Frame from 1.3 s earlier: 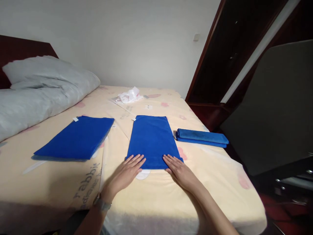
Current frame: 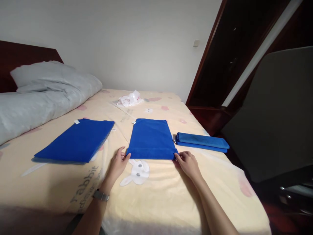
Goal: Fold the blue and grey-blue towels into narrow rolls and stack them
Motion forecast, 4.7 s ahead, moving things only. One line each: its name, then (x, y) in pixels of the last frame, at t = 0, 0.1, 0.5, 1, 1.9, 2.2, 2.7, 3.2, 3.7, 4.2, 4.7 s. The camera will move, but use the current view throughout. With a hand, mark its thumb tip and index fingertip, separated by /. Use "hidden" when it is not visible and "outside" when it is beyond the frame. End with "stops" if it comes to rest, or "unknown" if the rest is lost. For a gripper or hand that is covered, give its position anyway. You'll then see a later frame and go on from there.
left hand: (129, 153)/(125, 147) (129, 154)/(126, 148) (127, 153)/(125, 149) (134, 158)/(138, 152) (134, 163)/(140, 155) (126, 162)/(134, 154) (129, 149)/(128, 143) (128, 146)/(126, 143) (121, 159)/(125, 156) (147, 162)/(152, 152) (137, 160)/(143, 152)
right hand: (176, 153)/(177, 156) (176, 153)/(178, 157) (178, 153)/(182, 162) (170, 159)/(169, 151) (174, 163)/(170, 154) (177, 165)/(170, 153) (176, 149)/(175, 146) (176, 148)/(176, 143) (179, 156)/(177, 156) (154, 161)/(150, 151) (171, 161)/(167, 151)

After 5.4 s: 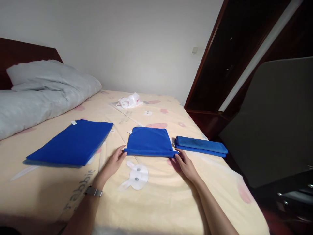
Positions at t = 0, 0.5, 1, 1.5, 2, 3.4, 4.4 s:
blue towel: (150, 142) (151, 147) (149, 153) (150, 154) (150, 155) (150, 152) (150, 148)
left hand: (125, 154)/(126, 146) (124, 158)/(128, 152) (124, 158)/(124, 152) (124, 162)/(127, 159) (126, 167)/(126, 159) (146, 171)/(152, 161) (126, 153)/(124, 147)
right hand: (177, 156)/(175, 149) (176, 159)/(173, 155) (177, 158)/(175, 152) (176, 161)/(174, 159) (176, 164)/(174, 159) (153, 171)/(150, 158) (176, 154)/(177, 147)

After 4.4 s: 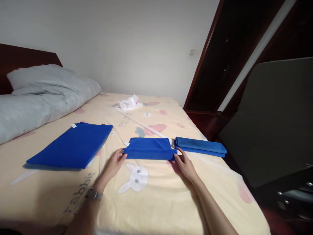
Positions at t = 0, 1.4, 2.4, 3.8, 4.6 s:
blue towel: (150, 149) (150, 158) (150, 155) (151, 149) (208, 133)
left hand: (126, 155)/(124, 149) (146, 175)/(151, 162) (125, 153)/(126, 149) (129, 146)/(127, 143) (185, 129)/(184, 127)
right hand: (176, 155)/(177, 148) (151, 175)/(148, 160) (177, 157)/(174, 152) (177, 147)/(176, 146) (240, 132)/(237, 132)

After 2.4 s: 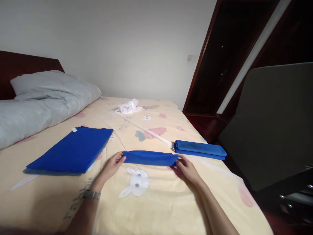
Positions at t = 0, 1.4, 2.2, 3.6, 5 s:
blue towel: (150, 159) (152, 152) (209, 136) (203, 146) (203, 146)
blue towel: (73, 150) (73, 150) (73, 150) (73, 150) (146, 205)
left hand: (125, 157)/(126, 153) (130, 150)/(127, 147) (185, 132)/(184, 130) (79, 177)/(77, 170) (116, 178)/(116, 175)
right hand: (177, 160)/(175, 155) (177, 150)/(176, 149) (238, 134)/(236, 135) (155, 183)/(153, 187) (170, 173)/(168, 171)

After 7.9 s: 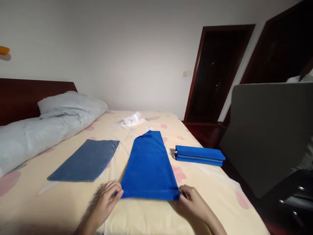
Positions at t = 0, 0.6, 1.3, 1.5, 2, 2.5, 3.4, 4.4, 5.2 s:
left hand: (124, 191)/(123, 196) (124, 193)/(125, 194) (126, 199)/(122, 207) (129, 195)/(122, 204) (126, 196)/(117, 208) (124, 193)/(120, 203) (125, 200)/(134, 197) (123, 205)/(132, 196) (127, 186)/(127, 180)
right hand: (181, 194)/(182, 201) (178, 195)/(176, 199) (179, 196)/(181, 207) (177, 193)/(181, 205) (177, 191)/(181, 202) (177, 190)/(179, 197) (179, 191)/(177, 189) (178, 204)/(168, 192) (177, 180)/(174, 181)

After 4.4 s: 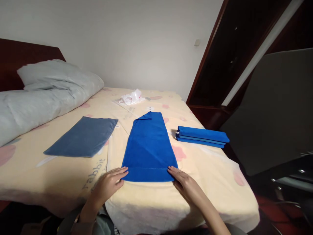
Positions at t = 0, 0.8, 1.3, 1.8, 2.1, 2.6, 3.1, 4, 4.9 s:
blue towel: (150, 148) (150, 142) (150, 140) (149, 147) stops
left hand: (122, 179)/(130, 172) (125, 163)/(125, 158) (126, 155)/(124, 149) (123, 163)/(122, 157) (122, 164)/(123, 157) (112, 164)/(116, 160) (135, 179)/(138, 163) (146, 178)/(151, 164) (122, 170)/(134, 163)
right hand: (176, 180)/(167, 170) (177, 160)/(174, 160) (176, 158)/(172, 156) (175, 166)/(175, 161) (176, 166)/(174, 162) (173, 168)/(170, 161) (162, 179)/(162, 163) (152, 176)/(151, 160) (172, 173)/(164, 163)

